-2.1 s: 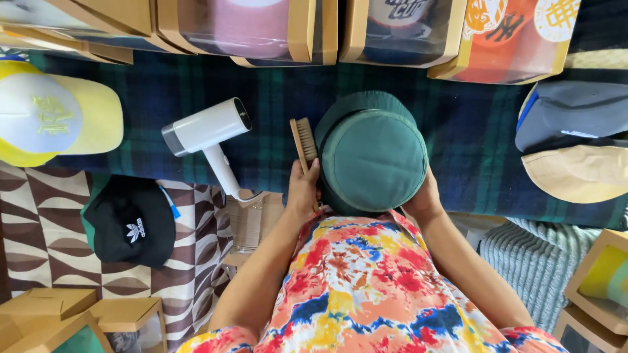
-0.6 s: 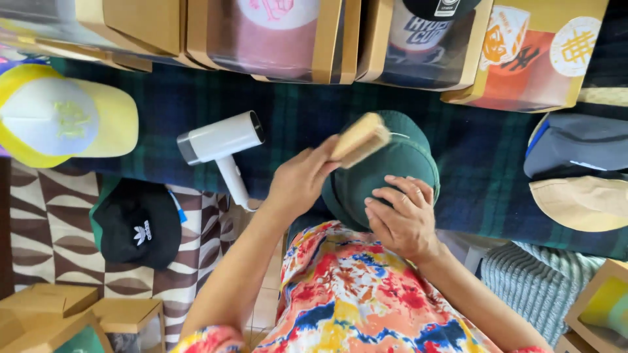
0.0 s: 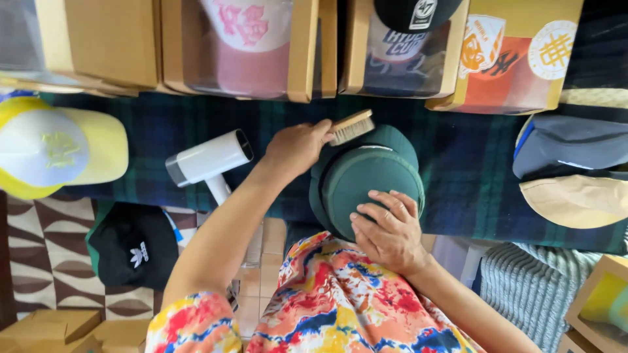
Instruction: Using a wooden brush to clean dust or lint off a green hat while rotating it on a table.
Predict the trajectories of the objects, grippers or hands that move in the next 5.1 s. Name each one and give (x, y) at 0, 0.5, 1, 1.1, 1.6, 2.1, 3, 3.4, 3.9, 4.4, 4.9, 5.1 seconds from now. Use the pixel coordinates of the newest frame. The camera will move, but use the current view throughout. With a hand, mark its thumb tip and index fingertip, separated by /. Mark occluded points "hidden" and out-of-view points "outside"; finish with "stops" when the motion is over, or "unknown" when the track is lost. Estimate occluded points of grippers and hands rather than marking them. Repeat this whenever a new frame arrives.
wooden brush: (347, 128) (317, 168) (328, 180) (355, 175) (389, 128) (377, 120) (436, 160) (429, 191) (437, 185) (418, 179) (426, 139) (422, 169)
green bucket hat: (366, 181) (366, 184) (369, 184) (369, 184) (368, 183) (368, 179) (379, 184) (381, 189) (375, 191) (375, 186) (372, 183) (373, 181)
left hand: (331, 139)/(330, 134) (304, 191)/(303, 169) (371, 212)/(358, 204) (385, 221)/(372, 205) (398, 228)/(402, 221) (397, 225)/(401, 219) (402, 230)/(406, 217) (401, 233)/(407, 219) (360, 246)/(353, 220) (381, 238)/(384, 218) stops
right hand: (355, 224)/(350, 218) (355, 224)/(350, 217) (360, 233)/(372, 207) (379, 220)/(389, 196) (426, 134)/(421, 131) (401, 128)/(398, 130) (433, 190)/(429, 200) (426, 216)/(410, 225) (437, 212)/(423, 216) (429, 191)/(421, 203) (442, 168)/(439, 187) (438, 181)/(437, 198)

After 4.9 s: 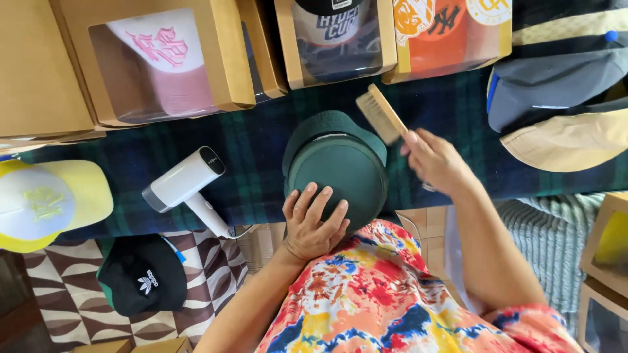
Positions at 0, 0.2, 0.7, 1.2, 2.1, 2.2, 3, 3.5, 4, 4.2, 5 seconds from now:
wooden brush: (384, 116) (392, 146) (388, 157) (338, 104) (298, 137) (282, 148) (276, 209) (278, 204) (296, 241) (334, 230) (322, 247)
green bucket hat: (336, 173) (336, 170) (336, 173) (329, 166) (332, 172) (331, 174) (324, 185) (329, 181) (329, 181) (346, 169) (342, 165)
left hand: (348, 222)/(349, 205) (347, 223)/(349, 204) (349, 222)/(350, 203) (342, 151)/(338, 139) (287, 151)/(294, 146) (270, 162)/(270, 152) (288, 233)/(280, 215) (291, 223)/(291, 219) (293, 256)/(297, 234) (296, 211)/(305, 206) (302, 204)/(303, 207)
right hand: (404, 141)/(408, 161) (409, 155)/(413, 172) (406, 175)/(400, 186) (339, 203)/(342, 170) (325, 209)/(325, 202) (326, 207)/(326, 199) (313, 196)/(318, 167) (328, 233)/(330, 233) (325, 255)/(322, 239) (351, 243)/(360, 240) (351, 258)/(359, 254)

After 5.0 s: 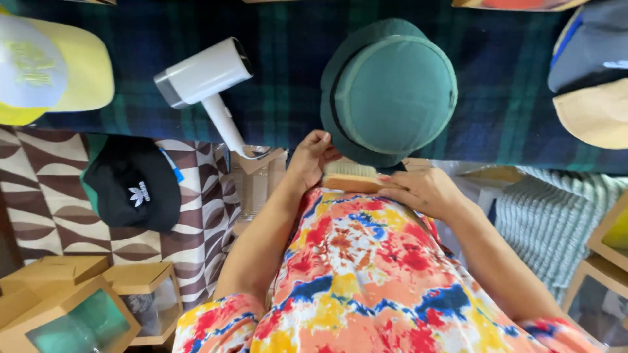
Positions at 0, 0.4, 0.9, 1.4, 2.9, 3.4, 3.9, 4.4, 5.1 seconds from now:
wooden brush: (352, 178) (359, 164) (399, 182) (453, 174) (408, 166) (491, 161) (437, 151) (430, 155) (462, 117)
green bucket hat: (390, 94) (393, 91) (387, 95) (392, 101) (378, 97) (401, 95) (407, 88) stops
left hand: (330, 137)/(330, 141) (329, 141)/(330, 143) (334, 139)/(332, 144) (345, 148)/(346, 146) (340, 146)/(342, 141) (348, 136)/(336, 114) (406, 129)/(408, 97) stops
right hand: (384, 192)/(391, 192) (390, 186)/(398, 184) (428, 201)/(432, 197) (470, 185)/(475, 187) (452, 176)/(460, 164) (488, 188)/(470, 193) (424, 179)/(396, 190) (423, 179)/(406, 175) (451, 149)/(432, 153)

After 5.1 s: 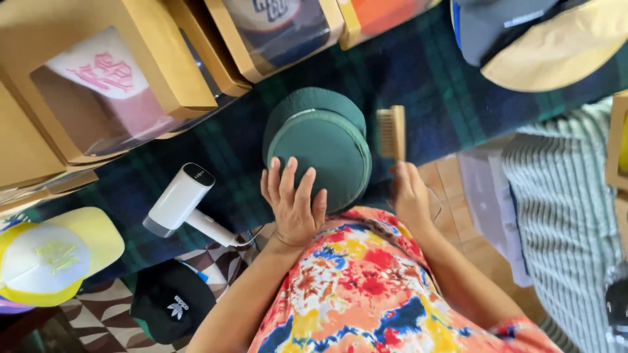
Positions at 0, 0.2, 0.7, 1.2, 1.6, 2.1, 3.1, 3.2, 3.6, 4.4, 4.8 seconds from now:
wooden brush: (394, 135) (375, 150) (366, 120) (379, 119) (354, 108) (322, 110) (300, 114) (288, 96) (285, 112) (266, 137) (272, 164)
green bucket hat: (317, 152) (314, 155) (311, 150) (307, 147) (304, 149) (303, 155) (287, 153) (293, 155) (295, 161) (290, 158) (286, 160)
left hand: (324, 193)/(313, 169) (324, 194)/(312, 171) (355, 191)/(358, 171) (355, 191)/(357, 172) (354, 192)/(355, 174) (350, 192)/(354, 174) (320, 151)/(304, 123) (289, 138)/(273, 111) (271, 121)/(279, 113) (257, 156)/(261, 144) (267, 188)/(264, 174)
right hand: (397, 168)/(386, 176) (391, 167)/(386, 177) (387, 146)/(380, 156) (401, 141)/(394, 154) (378, 123)/(380, 138) (361, 93)/(361, 111) (326, 166)/(328, 140) (307, 181)/(300, 153) (305, 184)/(304, 177) stops

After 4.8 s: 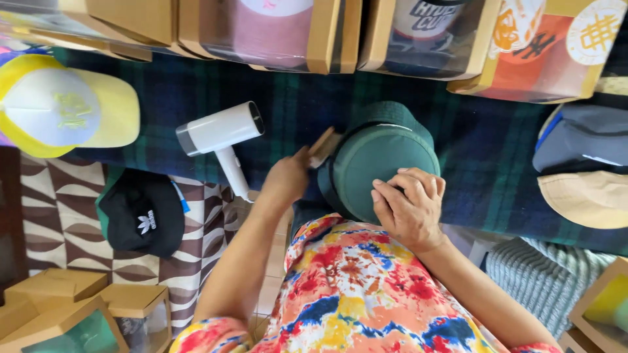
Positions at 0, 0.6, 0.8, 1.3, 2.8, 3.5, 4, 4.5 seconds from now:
wooden brush: (323, 147) (319, 165) (329, 135) (375, 106) (315, 189) (296, 185) (327, 211) (330, 225)
green bucket hat: (379, 164) (377, 168) (376, 163) (381, 165) (376, 182) (375, 177) (375, 177) (381, 175)
left hand: (306, 165)/(309, 151) (311, 181)/(308, 164) (306, 160)/(305, 140) (349, 111)/(355, 107) (312, 209)/(308, 193) (309, 211)/(309, 206) (300, 193)/(306, 185) (322, 174)/(324, 176)
right hand: (375, 189)/(377, 181) (372, 190)/(374, 183) (372, 189)/(373, 182) (376, 190)/(375, 183) (376, 175)/(384, 165) (364, 212)/(365, 204) (345, 239)/(360, 239) (350, 244)/(361, 245)

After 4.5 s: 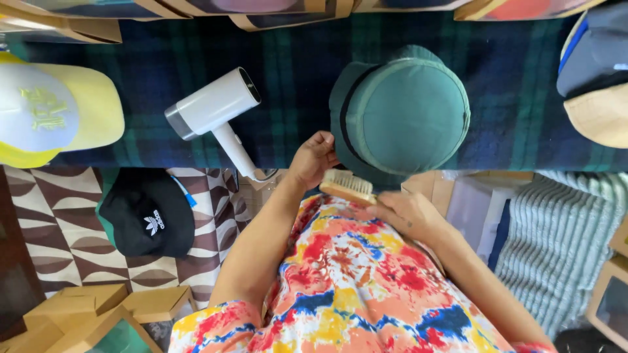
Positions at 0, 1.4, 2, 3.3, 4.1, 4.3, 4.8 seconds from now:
wooden brush: (348, 188) (387, 176) (475, 128) (475, 69) (443, 36) (433, 67) (451, 124)
green bucket hat: (400, 117) (399, 112) (405, 111) (527, 46) (492, 63) (499, 61) (517, 76)
left hand: (329, 137)/(332, 140) (350, 165)/(352, 161) (344, 162)/(338, 164) (455, 143)/(458, 136) (465, 148)/(477, 124) (454, 154)/(470, 131) (456, 154)/(474, 129)
right hand: (375, 203)/(385, 204) (413, 181)/(426, 179) (474, 154)/(461, 166) (490, 104)/(474, 99) (471, 60)/(462, 79) (459, 89)/(452, 91) (457, 149)/(436, 161)

